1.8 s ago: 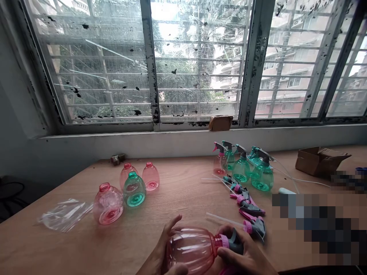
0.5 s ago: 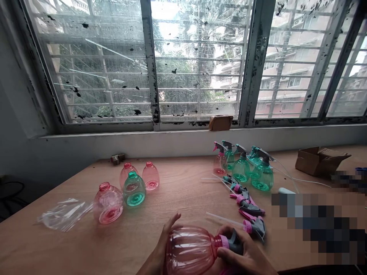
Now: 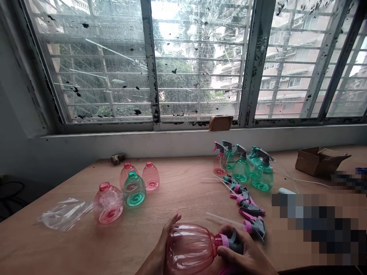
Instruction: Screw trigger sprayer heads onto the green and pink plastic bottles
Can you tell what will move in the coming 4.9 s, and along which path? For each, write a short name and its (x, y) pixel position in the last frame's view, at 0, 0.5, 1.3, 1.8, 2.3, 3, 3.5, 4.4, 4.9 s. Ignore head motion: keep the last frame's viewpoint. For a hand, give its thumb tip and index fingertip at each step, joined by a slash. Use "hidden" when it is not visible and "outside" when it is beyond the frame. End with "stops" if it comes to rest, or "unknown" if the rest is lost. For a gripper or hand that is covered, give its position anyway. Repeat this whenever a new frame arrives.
left hand: outside/(177, 216) outside/(178, 217) (180, 269)/(178, 218) (182, 271)/(178, 216) outside/(180, 217) (180, 269)/(176, 215) (182, 274)/(177, 216) (179, 254)/(178, 218) (176, 249)/(176, 217)

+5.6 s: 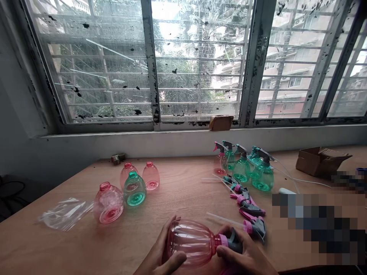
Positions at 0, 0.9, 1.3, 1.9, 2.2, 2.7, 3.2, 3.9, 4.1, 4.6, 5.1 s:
ribbed pink plastic bottle: (192, 243) (193, 245) (194, 243) (195, 241) (197, 240) (195, 235) (195, 238) stops
left hand: (180, 252)/(177, 216) (183, 265)/(176, 215) (172, 237)/(177, 218) (172, 253)/(176, 214) (170, 240)/(182, 226) (172, 244)/(176, 211) (172, 251)/(176, 214) (168, 239)/(175, 216) (176, 250)/(177, 217) (177, 247)/(175, 214) (175, 242)/(178, 217)
right hand: (216, 249)/(219, 243) (215, 243)/(219, 243) (217, 244)/(219, 240) (221, 244)/(222, 238) (222, 241)/(222, 239) (217, 247)/(220, 240) (218, 247)/(220, 245) (220, 244)/(220, 241) (219, 247)/(220, 244) stops

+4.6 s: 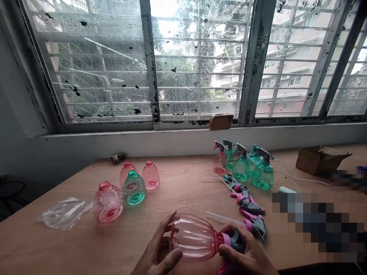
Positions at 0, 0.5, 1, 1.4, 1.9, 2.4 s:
left hand: (176, 246)/(175, 213) (174, 241)/(178, 216) (177, 251)/(179, 216) (172, 259)/(175, 213) (176, 262)/(174, 212) (180, 268)/(174, 214)

